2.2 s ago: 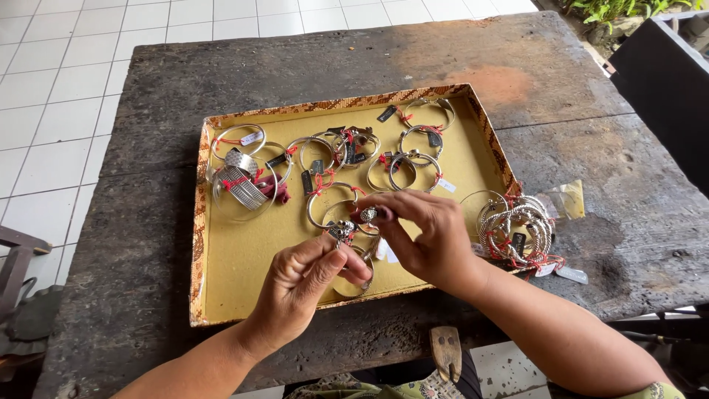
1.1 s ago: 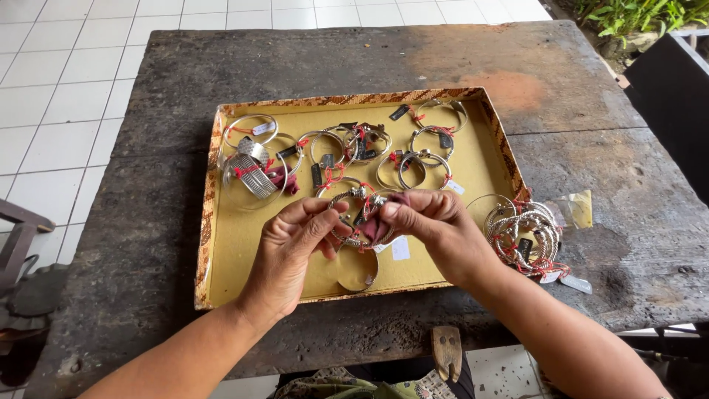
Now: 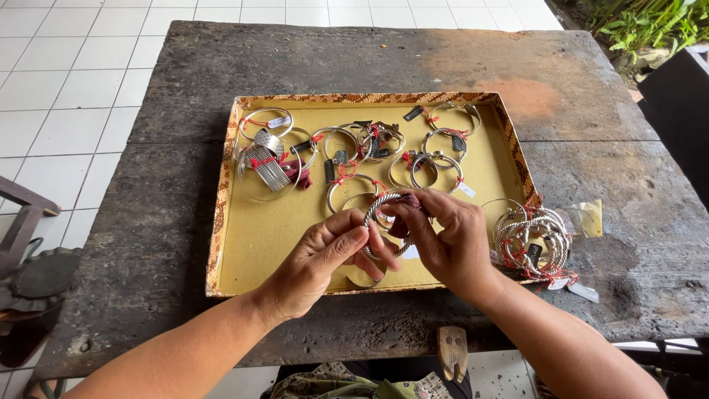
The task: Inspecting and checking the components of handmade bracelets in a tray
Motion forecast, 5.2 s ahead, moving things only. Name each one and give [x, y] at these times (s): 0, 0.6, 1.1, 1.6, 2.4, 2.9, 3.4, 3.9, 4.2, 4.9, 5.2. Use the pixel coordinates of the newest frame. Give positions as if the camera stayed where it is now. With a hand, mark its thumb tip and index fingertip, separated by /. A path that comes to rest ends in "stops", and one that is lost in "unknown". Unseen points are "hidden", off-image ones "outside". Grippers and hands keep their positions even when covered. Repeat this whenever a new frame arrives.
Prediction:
twisted silver cuff bracelet: [388, 224] [378, 229] [370, 237] [379, 229] [369, 249] [371, 234] stops
left hand: [365, 227]/[384, 244] [360, 221]/[377, 238] [362, 224]/[379, 225] [369, 228]/[380, 242] [370, 224]/[372, 229] [365, 219]/[371, 211] [359, 218]/[365, 209] [361, 220]/[365, 214] stops
right hand: [395, 207]/[391, 200] [392, 212]/[384, 205] [364, 231]/[350, 206] [389, 198]/[381, 170] [377, 236]/[376, 230] [380, 222]/[375, 211] [391, 213]/[379, 202] [382, 214]/[371, 201] [383, 214]/[370, 203] [381, 220]/[370, 216] [388, 216]/[382, 205]

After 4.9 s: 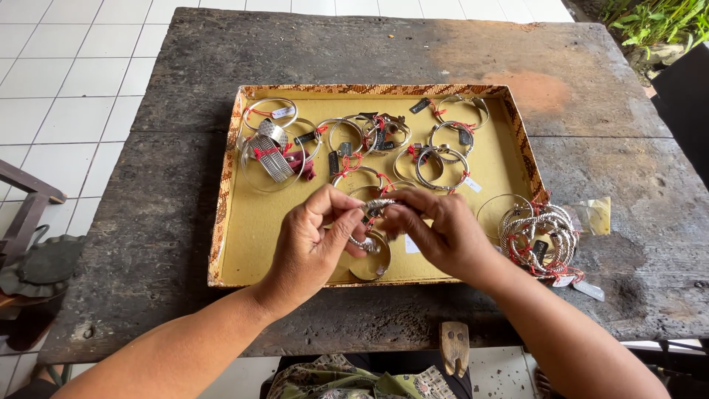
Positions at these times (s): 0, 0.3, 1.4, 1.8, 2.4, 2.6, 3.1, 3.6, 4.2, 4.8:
twisted silver cuff bracelet: [373, 224] [377, 222] [380, 225] [380, 225] [385, 217] [387, 221] [378, 212] [378, 205] [383, 215] [375, 200]
maroon polishing cloth: hidden hidden [403, 209] [401, 206] [398, 203] [391, 201] [397, 201] [392, 201] [395, 204] [393, 194]
left hand: [360, 212]/[364, 211] [363, 210]/[367, 207] [365, 218]/[364, 218] [381, 227]/[379, 226] [381, 230]/[376, 230] [387, 234]/[380, 235] [368, 215]/[369, 219] [354, 203]/[363, 205] [362, 209]/[370, 210] [353, 195]/[361, 197]
right hand: [386, 213]/[375, 209] [393, 209]/[387, 198] [384, 219]/[371, 211] [389, 207]/[374, 191] [390, 205]/[374, 183] [394, 199]/[376, 183] [387, 205]/[373, 192] [398, 188]/[375, 167] [392, 202]/[381, 207] [385, 198]/[371, 181]

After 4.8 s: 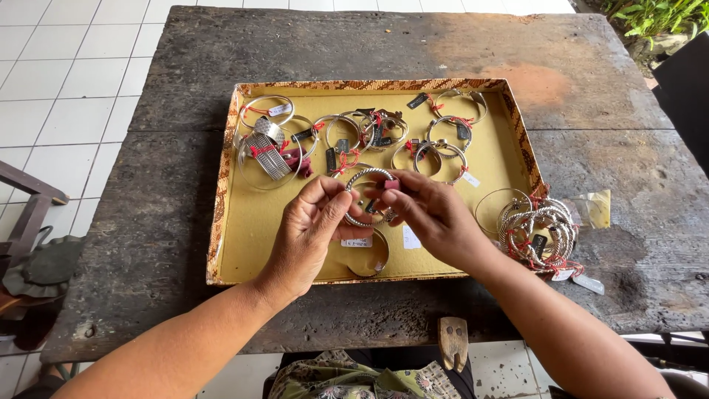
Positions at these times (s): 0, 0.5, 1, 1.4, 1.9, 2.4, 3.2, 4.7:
twisted silver cuff bracelet: [370, 197] [373, 199] [368, 196] [374, 195] [376, 197] [384, 225] [384, 207] [358, 171]
maroon polishing cloth: [388, 191] [388, 194] [389, 192] [410, 188] [427, 176] [420, 241] [419, 200] [398, 177]
left hand: [347, 193]/[356, 195] [351, 196]/[356, 197] [366, 219]/[361, 218] [376, 226]/[372, 215] [365, 218]/[371, 212] [384, 251]/[389, 237] [379, 240]/[383, 243] [387, 184]/[388, 180]
right hand: [379, 195]/[366, 178] [393, 186]/[377, 192] [378, 196]/[365, 194] [393, 194]/[395, 178] [409, 186]/[404, 169] [426, 244]/[404, 211] [405, 201]/[405, 187] [378, 197]/[373, 151]

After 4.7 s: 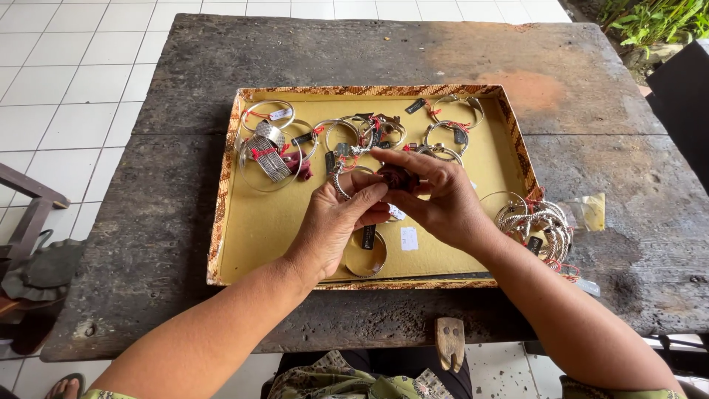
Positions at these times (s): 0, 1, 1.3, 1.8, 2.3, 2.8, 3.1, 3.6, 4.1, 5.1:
twisted silver cuff bracelet: [359, 173] [359, 172] [363, 174] [365, 178] [366, 182] [396, 162] [398, 175] [394, 173] [404, 175] [394, 174]
maroon polishing cloth: [398, 178] [418, 164] [432, 158] [410, 183] [395, 186] [412, 157] [399, 167] [405, 167] [392, 173] [400, 184]
left hand: [387, 186]/[388, 182] [379, 182]/[381, 180] [383, 187]/[382, 184] [387, 189]/[388, 183] [389, 191]/[383, 187] [378, 185]/[398, 181] [398, 208]/[408, 210] [373, 195]/[391, 209] [392, 207]/[401, 216] [378, 198]/[392, 218]
right hand: [378, 199]/[373, 153] [431, 139]/[430, 135] [423, 140]/[437, 147] [401, 159]/[400, 171] [390, 183]/[388, 175] [412, 151]/[409, 153] [393, 178]/[392, 176] [409, 164]/[419, 152] [392, 176]/[393, 188] [396, 162]/[405, 190]

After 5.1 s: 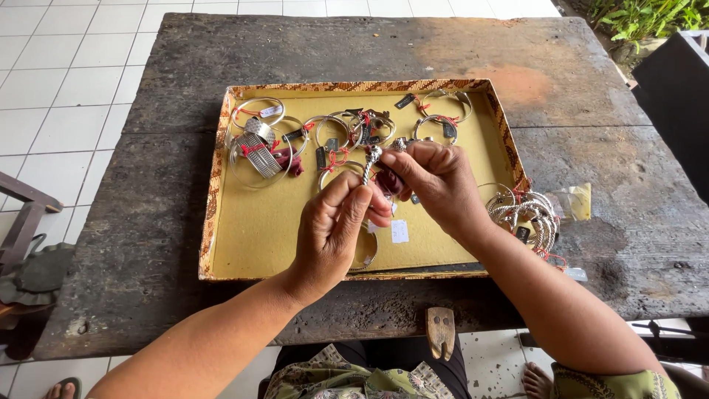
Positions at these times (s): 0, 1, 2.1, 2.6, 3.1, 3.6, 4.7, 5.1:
maroon polishing cloth: [389, 177] [389, 143] [376, 160] [395, 131] [363, 158] [386, 140] [390, 141] [384, 154]
left hand: [365, 190]/[380, 210] [363, 183]/[381, 209] [374, 188]/[382, 202] [342, 168]/[366, 196] [366, 186]/[373, 202] [356, 170]/[373, 202] [362, 168]/[363, 159] [355, 164]/[361, 156]
right hand: [384, 156]/[394, 183] [387, 159]/[394, 149] [376, 164]/[368, 177] [391, 157]/[399, 153] [374, 169]/[367, 183] [376, 161]/[380, 158] [384, 150]/[376, 152] [385, 150]/[389, 175]

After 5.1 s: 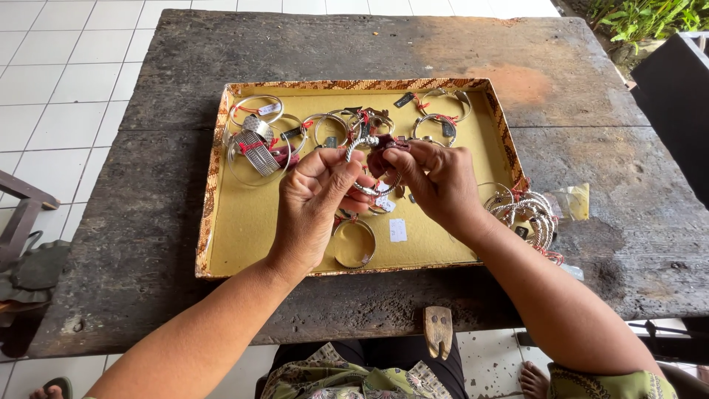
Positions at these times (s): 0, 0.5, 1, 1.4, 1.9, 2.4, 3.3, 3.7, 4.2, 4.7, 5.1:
twisted silver cuff bracelet: [373, 165] [336, 165] [369, 186] [366, 188] [370, 189] [371, 192] [368, 193] [372, 189] [368, 202] [357, 180] [344, 147]
maroon polishing cloth: [385, 154] [370, 147] [380, 172] [366, 165] [379, 158] [373, 161] [376, 160] [359, 170] [377, 172] [363, 165] [404, 110]
left hand: [357, 163]/[362, 156] [335, 154]/[351, 157] [372, 181]/[378, 188] [375, 184]/[375, 186] [384, 195]/[383, 200] [379, 197]/[378, 198] [384, 201]/[385, 202] [370, 188]/[375, 184] [387, 209]/[390, 212] [365, 183]/[369, 180] [332, 151]/[329, 145]
right hand: [387, 150]/[390, 175] [386, 149]/[369, 158] [389, 167]/[380, 152] [365, 178]/[359, 182] [384, 164]/[381, 154] [384, 168]/[377, 163] [382, 166]/[382, 155] [357, 175]/[358, 173] [380, 170]/[373, 161] [358, 174]/[359, 175] [416, 117]/[405, 119]

